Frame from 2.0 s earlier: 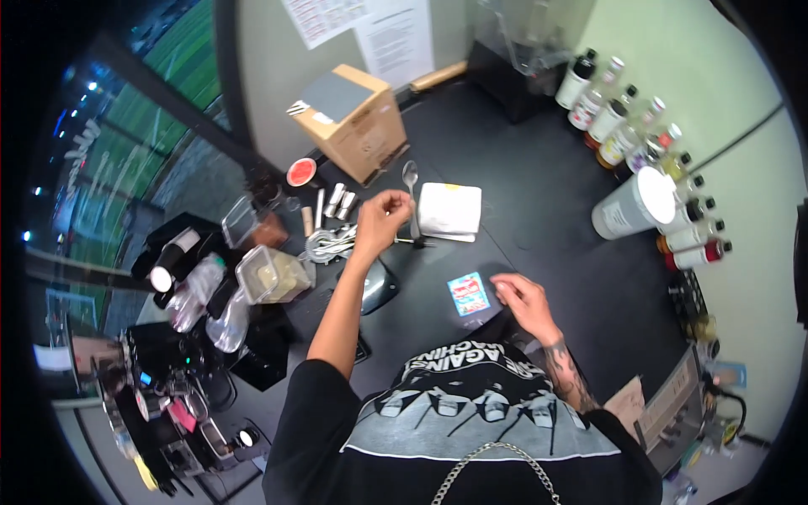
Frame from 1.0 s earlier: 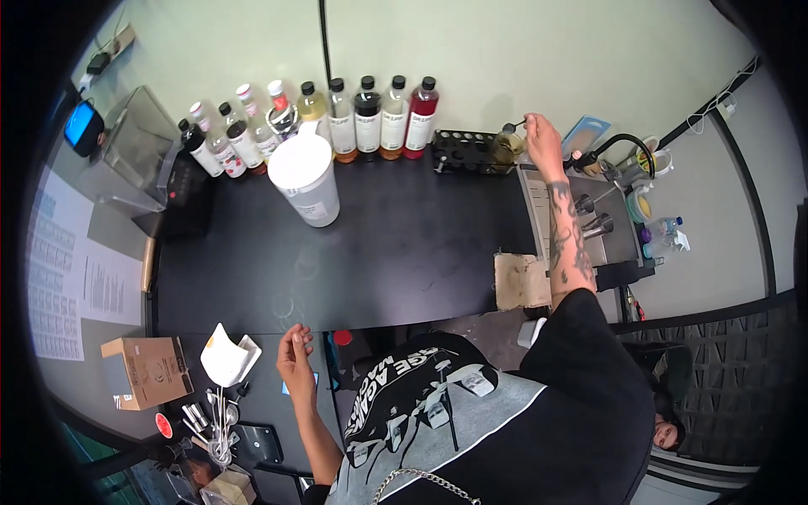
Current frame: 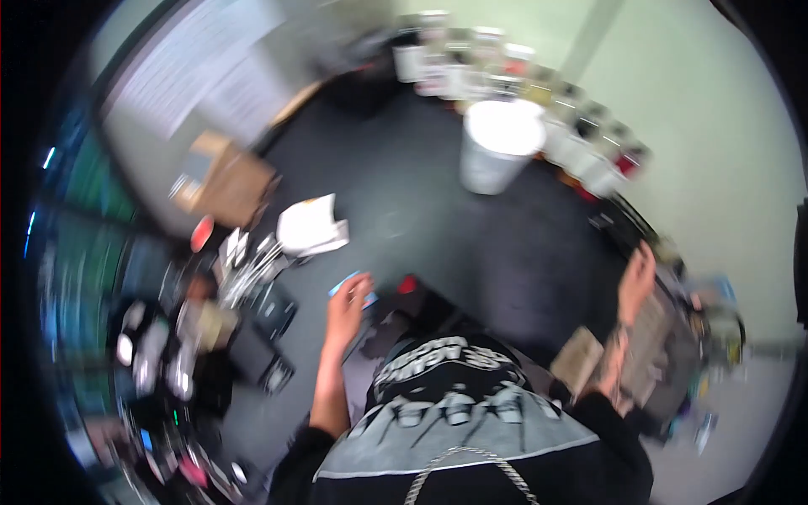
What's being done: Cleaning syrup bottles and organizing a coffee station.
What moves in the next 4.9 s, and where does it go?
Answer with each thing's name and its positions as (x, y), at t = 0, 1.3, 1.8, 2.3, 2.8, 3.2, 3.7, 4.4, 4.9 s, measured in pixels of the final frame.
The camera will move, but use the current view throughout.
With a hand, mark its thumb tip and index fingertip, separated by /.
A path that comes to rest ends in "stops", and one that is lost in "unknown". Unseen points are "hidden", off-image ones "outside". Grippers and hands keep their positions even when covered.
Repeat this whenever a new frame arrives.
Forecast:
slim metal utensil: hidden (413, 258) (695, 266) (662, 236) stops
left hand: (365, 282)/(368, 275) (396, 247)/(399, 243) (542, 338)/(542, 310) (485, 320)/(481, 305) (456, 313)/(453, 298) (458, 325)/(454, 309) (488, 315)/(478, 300) (470, 296)/(459, 323) (280, 254)/(279, 256)
right hand: (639, 253)/(643, 244) (473, 290)/(473, 268) (699, 266)/(697, 260) (669, 239)/(674, 235) (632, 253)/(623, 254) (624, 231)/(613, 230) (619, 239)/(613, 235) (577, 253)/(567, 268) (464, 278)/(485, 241)

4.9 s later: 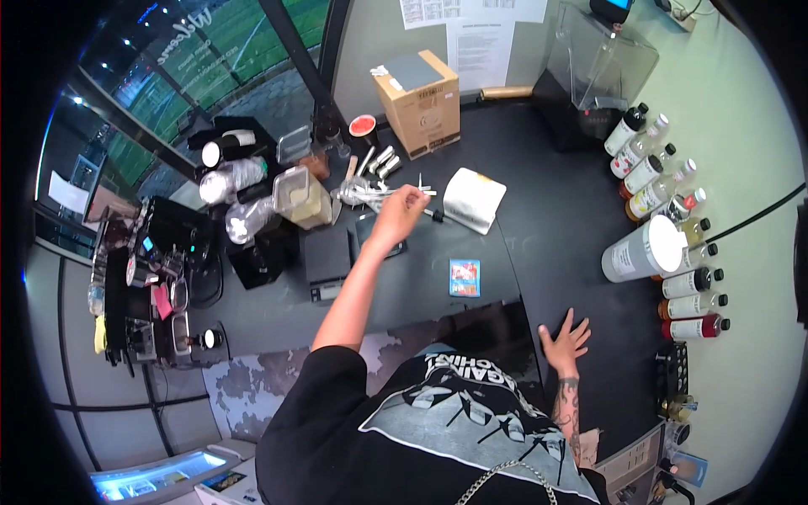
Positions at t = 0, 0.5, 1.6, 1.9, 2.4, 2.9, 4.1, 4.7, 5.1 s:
steel jigger: (389, 165) (389, 165) (391, 171) (396, 168) (495, 233) (649, 379) (678, 365) hidden hidden
left hand: (428, 196)/(422, 197) (373, 160)/(365, 153) (387, 178)/(383, 167) (399, 178)/(391, 168) (473, 244)/(481, 231) (517, 319)/(524, 303) (543, 383)/(542, 362) (537, 331)/(538, 315) (441, 213)/(425, 216)
right hand: (542, 329)/(575, 312) (521, 323)/(563, 308) (536, 331)/(576, 313) (537, 333)/(578, 316) (538, 304)/(536, 290) (640, 380)/(649, 378) (671, 367)/(680, 358) (618, 380)/(633, 370) (540, 345)/(584, 327)

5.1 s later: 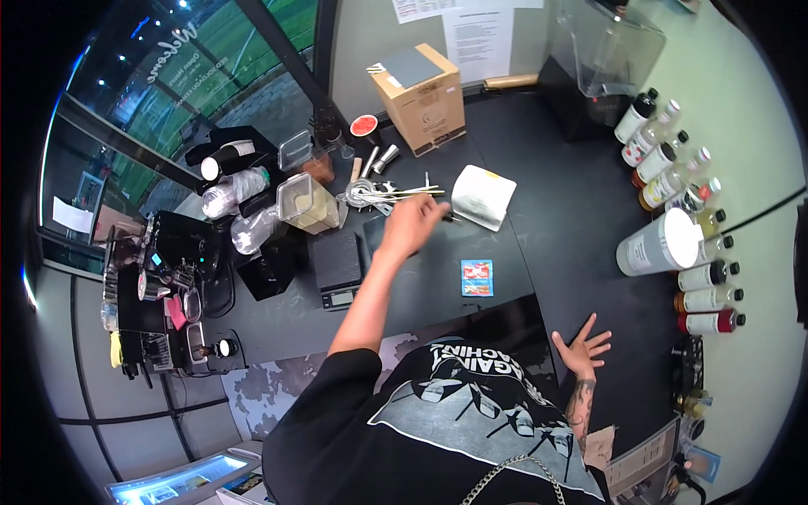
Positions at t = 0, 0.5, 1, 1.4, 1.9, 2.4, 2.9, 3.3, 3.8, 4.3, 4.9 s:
steel jigger: (385, 159) (381, 154) (539, 299) (710, 395) (700, 378) (694, 377) hidden hidden hidden hidden hidden
left hand: (446, 208)/(431, 212) (377, 164)/(374, 152) (517, 298)/(538, 273) (572, 365)/(591, 332) (563, 373)/(572, 352) (568, 379)/(575, 360) (575, 384)/(582, 363) (539, 301)/(525, 301) (423, 189)/(413, 189) (550, 306)/(551, 303) (542, 423)/(545, 416)
right hand: (552, 336)/(596, 317) (542, 333)/(586, 318) (561, 324)/(572, 304) (700, 387)/(712, 387) (691, 378)/(702, 373) (682, 381)/(696, 372) (694, 381)/(710, 378) (575, 335)/(598, 315) (531, 324)/(565, 295) (551, 347)/(572, 340) (522, 439)/(539, 431)

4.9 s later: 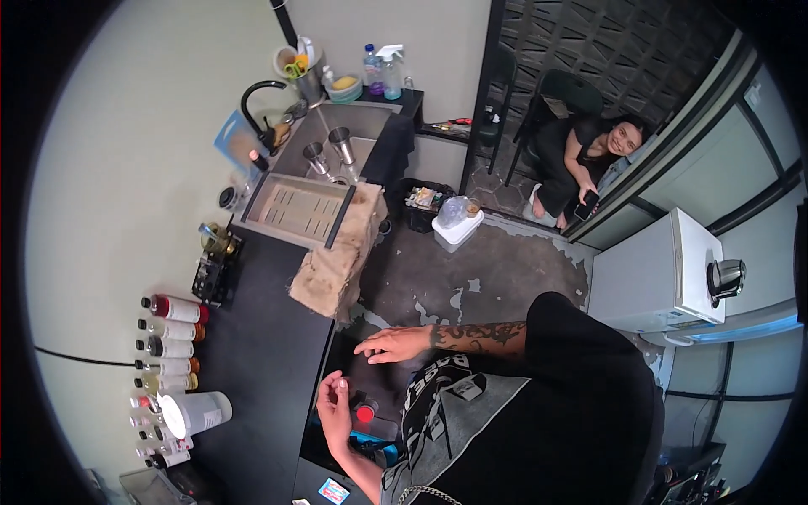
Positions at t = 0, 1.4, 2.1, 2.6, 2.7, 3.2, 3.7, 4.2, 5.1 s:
steel muddler with black tip: outside outside outside outside outside outside outside (252, 429) (167, 251)
left hand: (341, 381)/(339, 374) (269, 409)/(282, 418) (278, 500)/(293, 493) outside outside outside outside (273, 431)/(258, 422) unknown
right hand: (372, 362)/(356, 352) (266, 396)/(278, 417) (304, 402)/(279, 380) (317, 405)/(282, 380) (318, 405)/(282, 380) (320, 406)/(284, 381) (296, 428)/(281, 412) (246, 420)/(239, 412) (169, 243)/(161, 235)

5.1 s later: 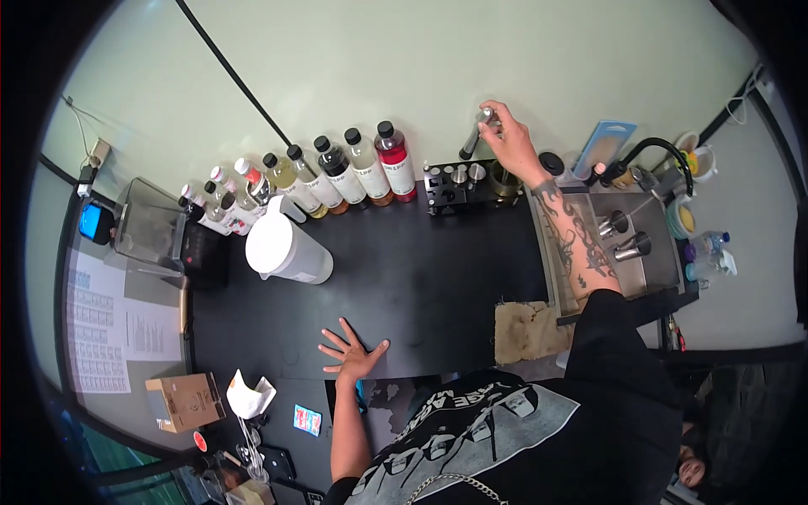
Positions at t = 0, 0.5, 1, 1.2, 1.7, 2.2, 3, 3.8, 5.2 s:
steel muddler with black tip: (476, 134) (442, 147) (447, 167) (446, 175) (445, 183) stops
metal cocktail strainer: hidden hidden hidden hidden hidden hidden (259, 476) (261, 474) (521, 181)
right hand: (481, 127)/(483, 109) (443, 141)/(442, 122) (446, 160)/(445, 141) (445, 171)/(443, 153) (446, 186)/(444, 161) (452, 200)/(461, 169) (380, 368)/(369, 320) (384, 366)/(372, 313) (531, 200)/(540, 184)

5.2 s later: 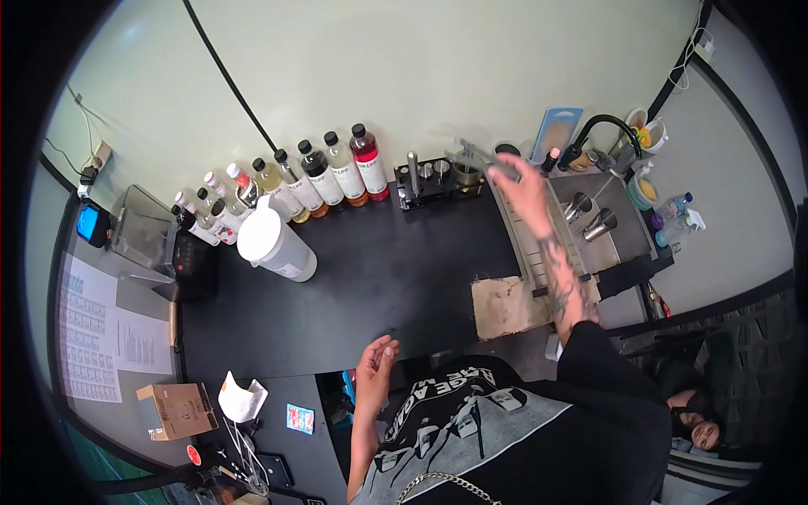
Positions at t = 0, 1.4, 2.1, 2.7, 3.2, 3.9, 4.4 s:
black and steel bottle pourer: (222, 466) (222, 466) (223, 454) (261, 403) (405, 330) (466, 139) (466, 147)
left hand: (388, 349)/(387, 337) (323, 383)/(317, 375) (229, 450)/(221, 450) (278, 403)/(266, 392) (407, 346)/(395, 317) (379, 303)/(361, 294) unknown
right hand: (489, 174)/(496, 161) (451, 225)/(444, 221) (364, 328)/(361, 327) (336, 372)/(330, 364) (422, 322)/(412, 313) (472, 144)/(466, 141) (472, 155)/(470, 155)

